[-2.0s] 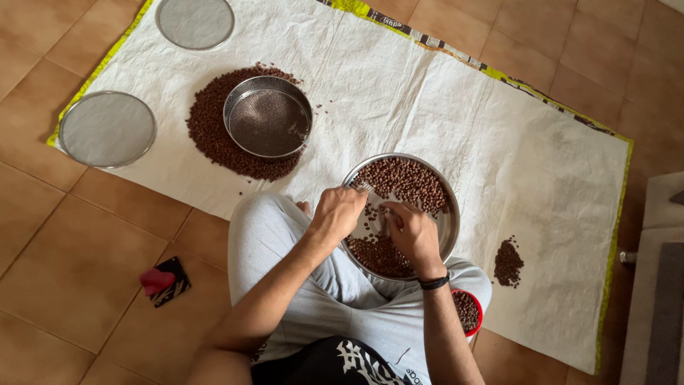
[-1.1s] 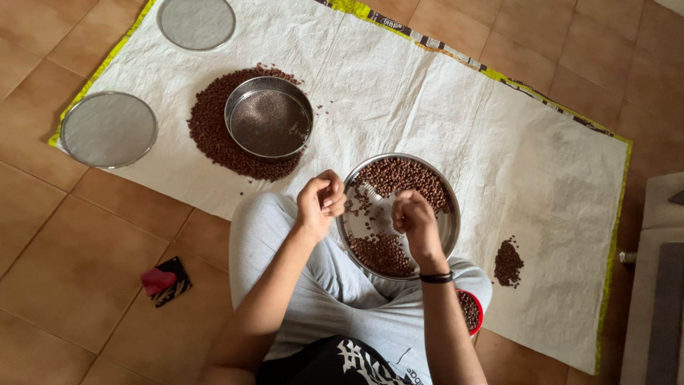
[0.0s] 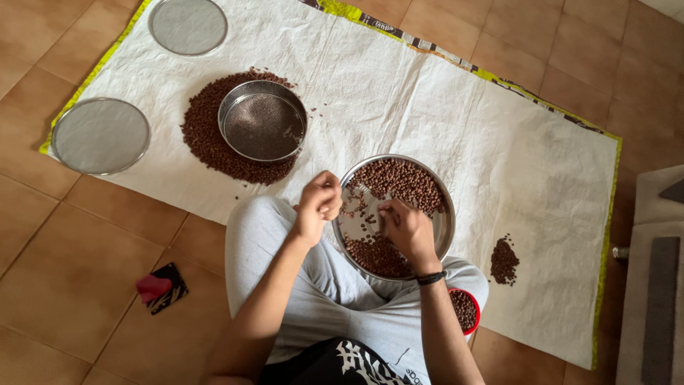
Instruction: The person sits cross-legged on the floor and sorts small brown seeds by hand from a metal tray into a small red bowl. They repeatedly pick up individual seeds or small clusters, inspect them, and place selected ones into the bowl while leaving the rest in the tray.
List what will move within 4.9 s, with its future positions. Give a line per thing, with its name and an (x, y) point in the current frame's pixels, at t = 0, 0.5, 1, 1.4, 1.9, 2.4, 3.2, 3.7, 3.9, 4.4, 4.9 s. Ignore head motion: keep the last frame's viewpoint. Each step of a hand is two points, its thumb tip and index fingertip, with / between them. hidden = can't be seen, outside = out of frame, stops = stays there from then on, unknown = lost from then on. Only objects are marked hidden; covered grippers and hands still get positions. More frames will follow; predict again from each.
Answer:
small handful of brown seeds: hidden (294, 209) (296, 215) (291, 218) (286, 223) (282, 228) hidden hidden hidden hidden hidden
left hand: (332, 191)/(334, 197) (288, 187)/(290, 194) (298, 192)/(302, 199) (290, 197)/(295, 204) (286, 203)/(291, 210) (281, 209)/(287, 215) (309, 207)/(316, 215) (369, 219)/(366, 222) (365, 215)/(375, 218) (356, 208)/(357, 208) (372, 210)/(367, 211)
right hand: (385, 208)/(383, 209) (367, 213)/(371, 214) (364, 200)/(373, 203) (367, 186)/(379, 189) (348, 193)/(362, 197) (345, 201)/(352, 203) (391, 217)/(393, 213) (392, 218)/(403, 214) (384, 224)/(395, 218) (389, 234)/(386, 233) (403, 226)/(410, 223)

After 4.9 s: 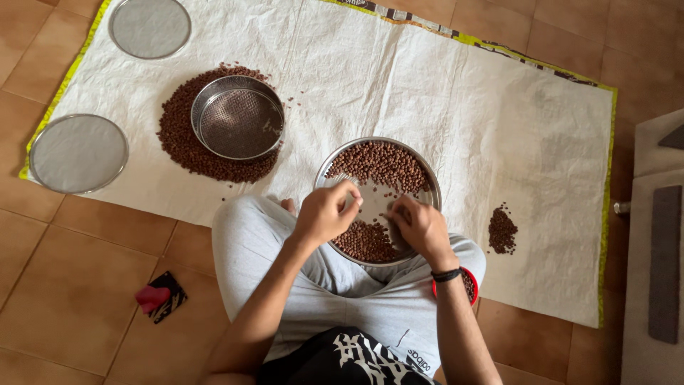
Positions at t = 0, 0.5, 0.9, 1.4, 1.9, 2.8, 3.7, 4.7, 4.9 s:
small handful of brown seeds: hidden hidden hidden hidden (326, 230) hidden hidden (308, 235) (346, 252)
left hand: (356, 202)/(352, 202) (366, 218)/(370, 220) (361, 198)/(361, 204) (346, 198)/(354, 215) (328, 199)/(339, 215) (326, 204)/(329, 212) (306, 199)/(319, 208) (311, 207)/(320, 218) (344, 216)/(362, 247)
right hand: (390, 214)/(397, 210) (389, 220)/(393, 213) (384, 224)/(380, 222) (389, 225)/(383, 221) (387, 224)/(385, 219) (414, 214)/(410, 212) (356, 225)/(357, 223) (362, 228)/(362, 222) (383, 242)/(379, 236)

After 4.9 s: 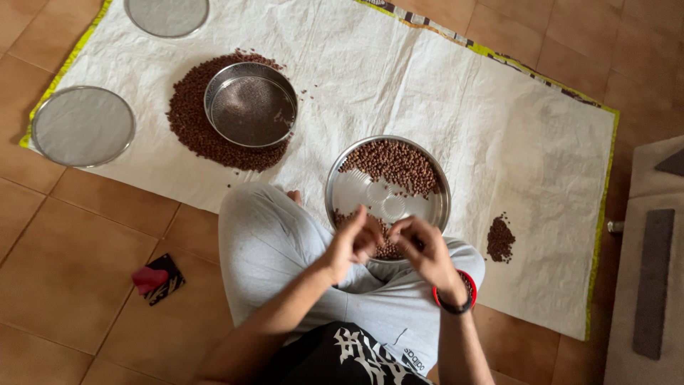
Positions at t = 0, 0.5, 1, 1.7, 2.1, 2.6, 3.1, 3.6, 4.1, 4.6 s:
small handful of brown seeds: (358, 245) hidden hidden hidden hidden (373, 288) (371, 296) stops
left hand: (358, 209)/(374, 242) (417, 267)/(420, 295) (419, 310)/(412, 336) (386, 301)/(373, 303) (385, 299)/(372, 300) (383, 261)/(377, 287) (388, 273)/(384, 294) (382, 293)/(372, 305) (381, 291)/(374, 303) (380, 268)/(378, 288)
right hand: (395, 239)/(392, 233) (406, 287)/(403, 278) (408, 343)/(403, 334) (393, 268)/(393, 266) (389, 274)/(382, 263) (388, 275)/(389, 276) (403, 291)/(403, 286) (396, 280)/(395, 278) (383, 285)/(385, 286) (382, 287)/(384, 288)

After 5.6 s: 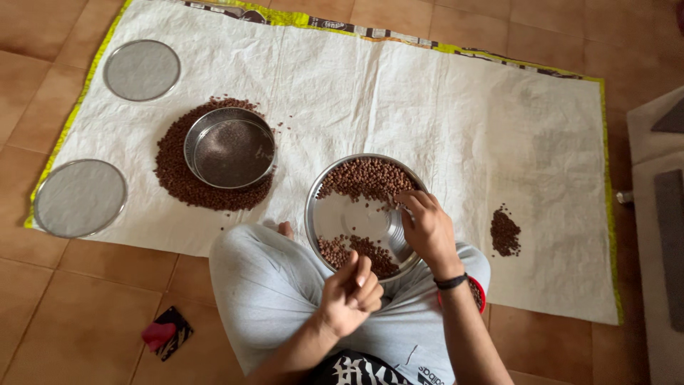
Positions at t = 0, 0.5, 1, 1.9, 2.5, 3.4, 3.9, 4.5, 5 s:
small handful of brown seeds: (352, 290) (325, 239) hidden hidden hidden hidden hidden hidden hidden
left hand: (352, 252)/(357, 282) (320, 205)/(325, 227) (331, 192)/(337, 210) (355, 196)/(360, 189) (349, 200)/(359, 195) (362, 198)/(360, 200) (360, 194)/(355, 199) (345, 202)/(356, 200) (341, 192)/(346, 202)
right hand: (405, 209)/(398, 197) (425, 212)/(419, 201) (415, 216)/(408, 207) (414, 219)/(406, 216) (420, 213)/(413, 209) (398, 203)/(394, 199) (375, 201)/(374, 202) (405, 196)/(399, 193) (394, 209)/(390, 202)

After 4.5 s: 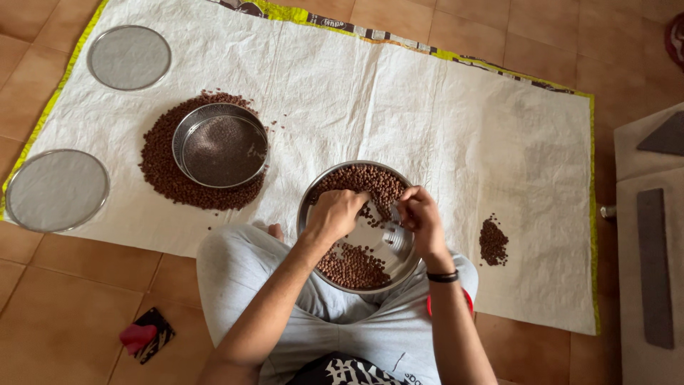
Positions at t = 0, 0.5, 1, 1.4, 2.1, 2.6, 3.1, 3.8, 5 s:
left hand: (345, 203)/(356, 203) (343, 194)/(347, 204) (350, 202)/(347, 203) (352, 203)/(362, 202) (351, 208)/(357, 204) (359, 210)/(357, 209) (359, 260)/(383, 273) (367, 220)/(364, 228) (371, 200)/(377, 207)
right hand: (406, 202)/(401, 198) (395, 214)/(392, 208) (406, 215)/(398, 203) (397, 225)/(394, 218) (372, 212)/(373, 206) (417, 210)/(407, 213) (362, 282)/(353, 266) (414, 214)/(411, 202) (414, 222)/(413, 217)

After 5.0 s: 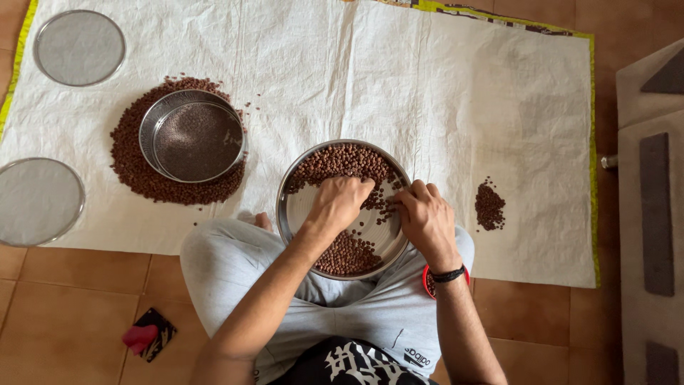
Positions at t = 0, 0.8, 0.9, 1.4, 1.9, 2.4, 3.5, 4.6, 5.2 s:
left hand: (353, 179)/(359, 185) (359, 183)/(358, 188) (330, 176)/(332, 186) (354, 179)/(357, 172) (348, 180)/(353, 185) (350, 190)/(347, 192) (355, 192)/(355, 197) (340, 193)/(346, 199) (319, 193)/(321, 202)
right hand: (397, 202)/(396, 198) (388, 194)/(389, 191) (383, 190)/(383, 187) (416, 186)/(409, 183) (394, 202)/(392, 200) (387, 211)/(385, 209) (385, 201)/(383, 200) (377, 198)/(374, 196) (352, 201)/(351, 197)

